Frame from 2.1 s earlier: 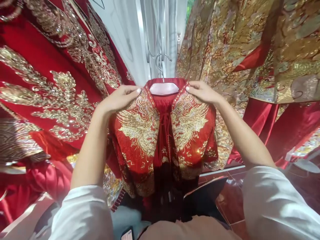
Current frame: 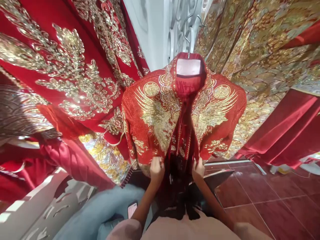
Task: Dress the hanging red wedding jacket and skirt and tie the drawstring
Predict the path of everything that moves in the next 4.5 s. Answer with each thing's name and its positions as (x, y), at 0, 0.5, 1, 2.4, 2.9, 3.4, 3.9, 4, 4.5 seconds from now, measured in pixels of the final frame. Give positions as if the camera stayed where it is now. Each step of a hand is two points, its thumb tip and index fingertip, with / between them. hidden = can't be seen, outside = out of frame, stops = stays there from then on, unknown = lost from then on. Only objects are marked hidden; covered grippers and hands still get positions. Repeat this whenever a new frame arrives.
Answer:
red jacket with gold phoenix embroidery: (182, 119) (180, 113) (180, 108) (180, 112) stops
left hand: (161, 165)/(165, 165) (173, 164)/(176, 162) (157, 168)/(158, 170) (179, 168)/(177, 164) (178, 167)/(176, 163) (177, 171)/(174, 167) (177, 173)/(174, 174) (176, 172)/(174, 174) (176, 170)/(174, 171)
right hand: (195, 159)/(194, 156) (180, 159)/(181, 154) unknown

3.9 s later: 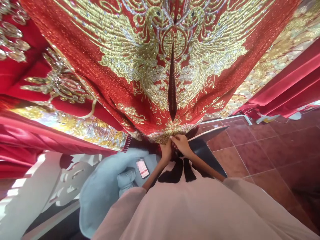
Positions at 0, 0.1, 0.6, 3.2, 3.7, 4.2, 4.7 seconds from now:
red jacket with gold phoenix embroidery: (173, 61) (173, 62) (172, 63) (174, 51) (174, 50) (174, 57) (175, 62)
left hand: (172, 136)/(170, 137) (172, 135)/(169, 137) (171, 133)/(170, 135) (160, 119)/(154, 114) outside (110, 14)/outside (107, 15)/outside
right hand: (169, 137)/(173, 143) (168, 136)/(173, 141) (172, 135)/(173, 139) (177, 12)/(180, 58) (177, 7)/(170, 40) (172, 33)/(173, 40) (172, 108)/(173, 118)

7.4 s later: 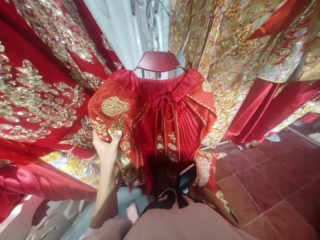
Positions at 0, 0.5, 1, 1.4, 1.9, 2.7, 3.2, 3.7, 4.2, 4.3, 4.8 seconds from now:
red pleated drawstring skirt: (160, 127) (161, 126) (162, 128) (165, 132) (165, 130) (163, 129) stops
left hand: (121, 132)/(107, 124) (163, 114)/(161, 117) (156, 166)/(154, 167) (170, 115)/(172, 105) (167, 121)/(159, 121) (175, 120)/(173, 119) (167, 116)/(168, 117) (166, 124)/(168, 124) (161, 125)/(164, 125) (162, 125)/(163, 125) (168, 126)/(164, 122)

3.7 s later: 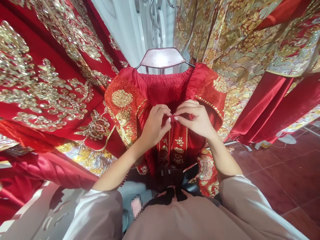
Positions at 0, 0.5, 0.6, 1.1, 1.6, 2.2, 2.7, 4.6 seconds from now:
red pleated drawstring skirt: (166, 125) (166, 125) (166, 125) (165, 124) (165, 126) (166, 126) (166, 127) (141, 124)
left hand: (169, 119)/(170, 118) (164, 120)/(167, 120) (164, 120)/(166, 120) (170, 120)/(167, 117) (173, 122)/(174, 122) (169, 120)/(169, 116) (163, 121)/(163, 121) (70, 59)/(75, 59)
right hand: (174, 116)/(173, 119) (175, 120)/(173, 120) (177, 116)/(173, 117) (171, 121)/(167, 120) (187, 124)/(185, 133) (185, 123)/(181, 121) (168, 121)/(167, 122) (191, 89)/(194, 88)

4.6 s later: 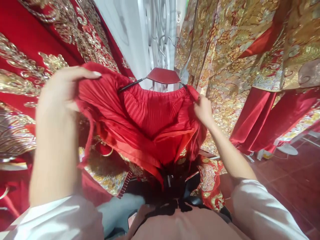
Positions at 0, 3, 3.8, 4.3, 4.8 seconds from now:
red pleated drawstring skirt: (147, 130) (166, 129) (166, 130) (164, 130) (167, 130)
right hand: (191, 101)/(193, 100) (182, 103)/(177, 97) (189, 79)/(196, 88) (188, 83)/(197, 92) (176, 132)/(176, 134)

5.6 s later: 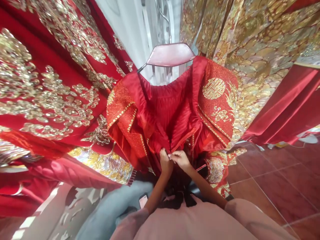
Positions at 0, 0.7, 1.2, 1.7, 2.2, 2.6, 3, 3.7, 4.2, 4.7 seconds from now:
red pleated drawstring skirt: (171, 127) (172, 126) (172, 125) (172, 125) (172, 127) (173, 127) (172, 128) (173, 130) (172, 131) (167, 133)
left hand: (169, 156)/(170, 152) (171, 149)/(167, 146) (171, 144)/(173, 145) (169, 148)/(172, 149) (163, 144)/(162, 143) (173, 135)/(178, 132) (167, 136)/(171, 141) (175, 136)/(173, 129) (174, 135)/(176, 129) (133, 109)/(118, 112)
right hand: (168, 155)/(171, 162) (169, 134)/(169, 141) (167, 128)/(166, 136) (163, 126)/(162, 125) (168, 147)/(171, 152) (172, 148)/(172, 152) (172, 137)/(171, 134) (179, 131)/(183, 128) (174, 129)/(173, 128) (220, 101)/(224, 105)

